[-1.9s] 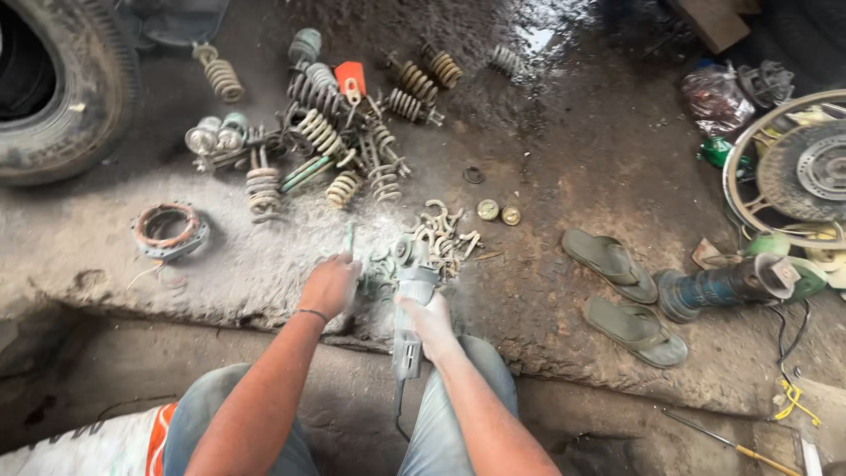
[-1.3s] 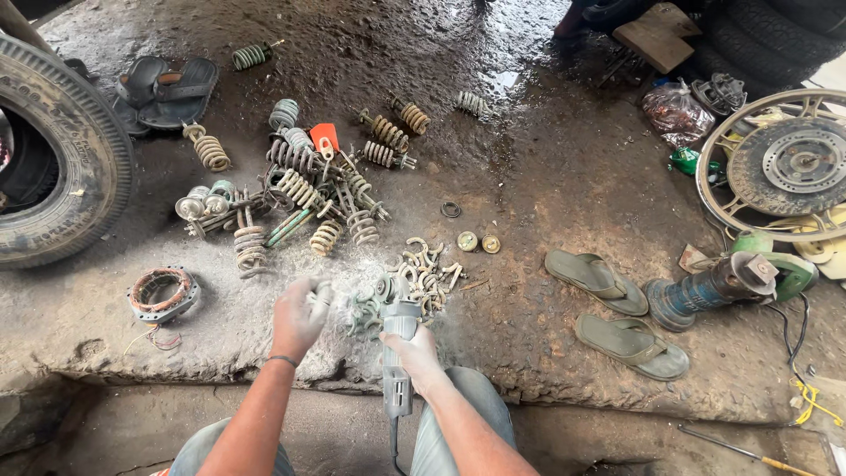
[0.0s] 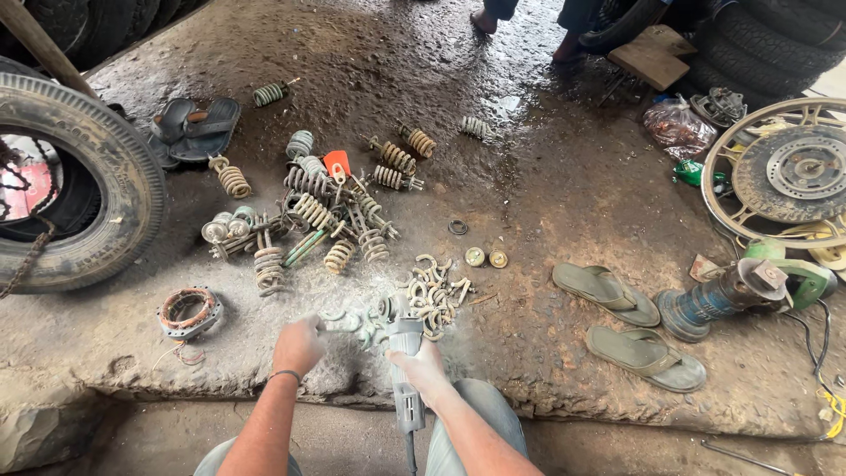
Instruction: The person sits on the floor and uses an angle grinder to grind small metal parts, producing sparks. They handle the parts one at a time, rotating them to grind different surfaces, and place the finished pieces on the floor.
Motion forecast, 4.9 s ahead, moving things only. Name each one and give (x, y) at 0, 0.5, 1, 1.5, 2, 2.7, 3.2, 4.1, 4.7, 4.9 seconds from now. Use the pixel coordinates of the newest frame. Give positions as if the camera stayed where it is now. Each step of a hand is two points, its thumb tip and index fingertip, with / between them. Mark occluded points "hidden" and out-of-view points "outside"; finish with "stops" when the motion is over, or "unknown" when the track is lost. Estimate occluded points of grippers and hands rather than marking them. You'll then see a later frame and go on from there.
grey angle grinder: (406, 360) (407, 358) (418, 367) (398, 370) (392, 369) (394, 370) (396, 373) (403, 370) (424, 343) (424, 340)
short green metal rod: (324, 327) (320, 317) hidden hidden hidden hidden hidden (304, 303) (359, 311) (357, 317)
left hand: (325, 334)/(320, 332) (329, 314)/(322, 319) (333, 311)/(323, 299) (334, 302)/(324, 310) (339, 302)/(327, 310) (335, 300)/(328, 311) (335, 301)/(328, 315) (313, 300)/(312, 313) (352, 298)/(349, 303) (346, 313)/(346, 312)
right hand: (388, 354)/(397, 341) (390, 356)/(398, 344) (400, 350)/(405, 338) (383, 376)/(391, 363) (376, 377)/(386, 367) (379, 380)/(389, 367) (380, 382)/(391, 366) (387, 376)/(394, 362) (415, 339)/(417, 335) (411, 335)/(416, 330)

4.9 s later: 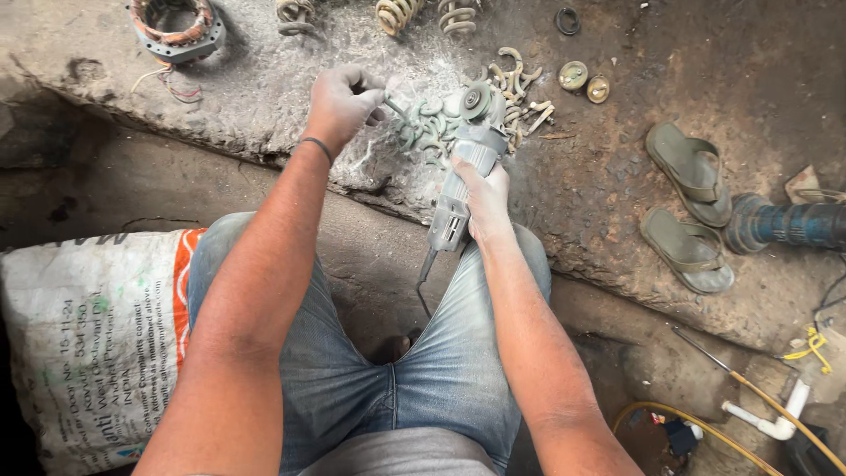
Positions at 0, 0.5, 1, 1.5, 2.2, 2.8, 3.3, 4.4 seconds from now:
grey angle grinder: (468, 169) (436, 180) (409, 189) (404, 187) (404, 189) (401, 188) (404, 189) (431, 167)
short green metal rod: (393, 106) (386, 113) (381, 121) (375, 127) (372, 131) (373, 129) (374, 130) (373, 104)
left hand: (380, 96)/(380, 94) (348, 129)/(357, 127) (352, 131)/(362, 130) (350, 125)/(362, 127) (347, 129)/(354, 129) (351, 132)/(357, 133) (353, 129)/(356, 129) (362, 113)/(354, 113)
right hand: (456, 159)/(461, 152) (425, 177)/(435, 165) (402, 188)/(413, 178) (398, 187)/(409, 178) (400, 187)/(411, 177) (400, 187)/(409, 178) (398, 190)/(410, 179) (423, 162)/(431, 148)

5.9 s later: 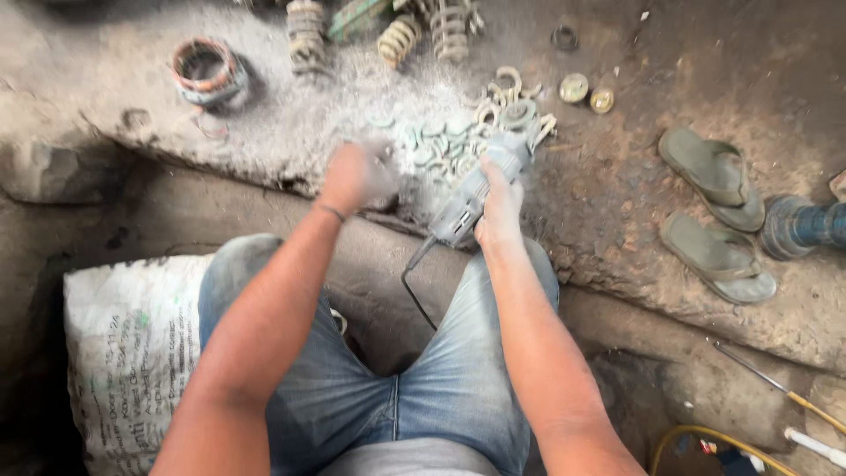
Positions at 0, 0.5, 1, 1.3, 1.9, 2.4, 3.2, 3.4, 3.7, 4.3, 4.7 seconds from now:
grey angle grinder: (486, 178) (543, 172) (541, 179) (541, 170) (559, 158) stops
short green metal rod: hidden (379, 134) (379, 137) (382, 135) (414, 128) (450, 120) (436, 136) (437, 140) (442, 133) (410, 116) (400, 101)
curved greenish ring fragment: hidden hidden hidden hidden hidden hidden (447, 141) (451, 140) (457, 131) (454, 132) (482, 128)
left hand: (391, 168)/(388, 160) (354, 142)/(363, 136) (358, 144)/(368, 137) (364, 138)/(369, 134) (424, 155)/(421, 145) (429, 137)/(430, 128) (416, 133)/(415, 151) (415, 141)/(418, 158) (421, 137)/(425, 151) (401, 131)/(390, 131) (400, 135)/(389, 138)
right hand: (487, 161)/(484, 157) (543, 156)/(546, 151) (548, 180)/(557, 183) (540, 188)/(550, 191) (457, 146)/(452, 150) (455, 137)/(446, 146) (444, 152)/(446, 146) (443, 149)/(449, 143) (448, 130)/(454, 132) (443, 136)/(449, 151) (466, 131)/(495, 115)

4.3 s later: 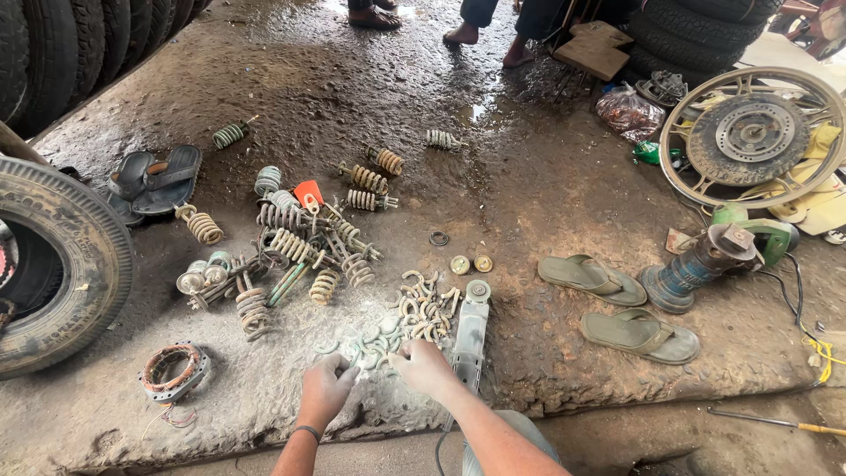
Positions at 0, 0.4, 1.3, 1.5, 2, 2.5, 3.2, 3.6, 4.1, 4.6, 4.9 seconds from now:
grey angle grinder: (471, 336) (471, 336) (471, 336) (471, 336) (471, 336) (471, 336) (476, 332) (458, 328) (445, 343) (444, 340) (427, 343)
short green metal rod: (354, 358) (343, 352) (316, 337) (307, 331) (313, 336) (351, 346) (350, 357) stops
curved greenish ring fragment: (398, 350) (416, 338) hidden hidden hidden hidden hidden hidden hidden hidden hidden
left hand: (357, 369)/(348, 373) (358, 372)/(351, 379) (323, 342)/(323, 353) (319, 339)/(321, 350) (325, 339)/(327, 339) (350, 359)/(348, 354) (367, 361)/(360, 363) (466, 401)/(460, 387) (448, 419)/(457, 428) (452, 435)/(456, 405) (421, 413)/(419, 390)
right hand: (390, 358)/(401, 366) (404, 346)/(421, 324) (354, 385)/(345, 370) (359, 368)/(352, 361) (397, 394)/(387, 380) (473, 329)/(491, 335) (459, 343)/(499, 346) (456, 337)/(463, 336) (454, 355)/(438, 351) (466, 340)/(459, 344) (453, 344)/(453, 344)

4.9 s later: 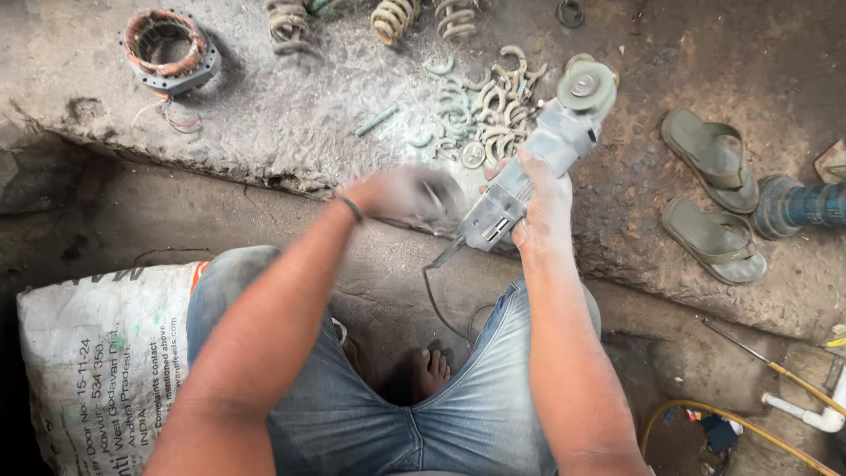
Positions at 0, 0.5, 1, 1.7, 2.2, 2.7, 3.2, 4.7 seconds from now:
grey angle grinder: (539, 161) (365, 184) (309, 194) (301, 191) (315, 197) (326, 200) stops
short green metal rod: (377, 122) (380, 126) (373, 129) (363, 134) (368, 133) stops
left hand: (442, 211)/(446, 181) (357, 127)/(358, 127) (361, 135)/(362, 131) (363, 135)/(367, 134) (361, 130)/(364, 133) (367, 129)/(363, 130) (371, 128)/(366, 130) (378, 125)/(375, 126)
right hand: (525, 155)/(520, 152) (421, 186)/(431, 167) (408, 188)/(421, 173) stops

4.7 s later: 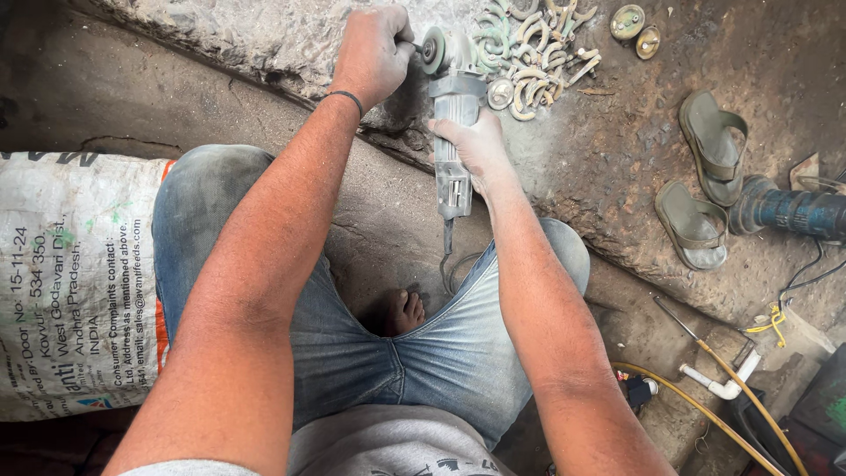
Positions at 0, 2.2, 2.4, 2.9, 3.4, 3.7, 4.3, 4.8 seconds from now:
grey angle grinder: (455, 126) (586, 110) (624, 97) (622, 88) (611, 78) (607, 70) (574, 58) (585, 49)
short green metal rod: (415, 48) hidden hidden outside outside stops
left hand: (409, 43)/(407, 43) (294, 223)/(289, 221) (305, 216)/(299, 204) (472, 8)/outside (564, 150)/(586, 77) (524, 153)/(561, 77) (527, 126)/(513, 95) (535, 127)/(519, 97)
right hand: (433, 125)/(446, 112) (653, 63)/(619, 62) (654, 70)/(630, 60) (634, 66)/(616, 60) (624, 59)/(608, 56) (615, 49)/(594, 46) (574, 46)/(559, 37) (583, 34)/(575, 24)

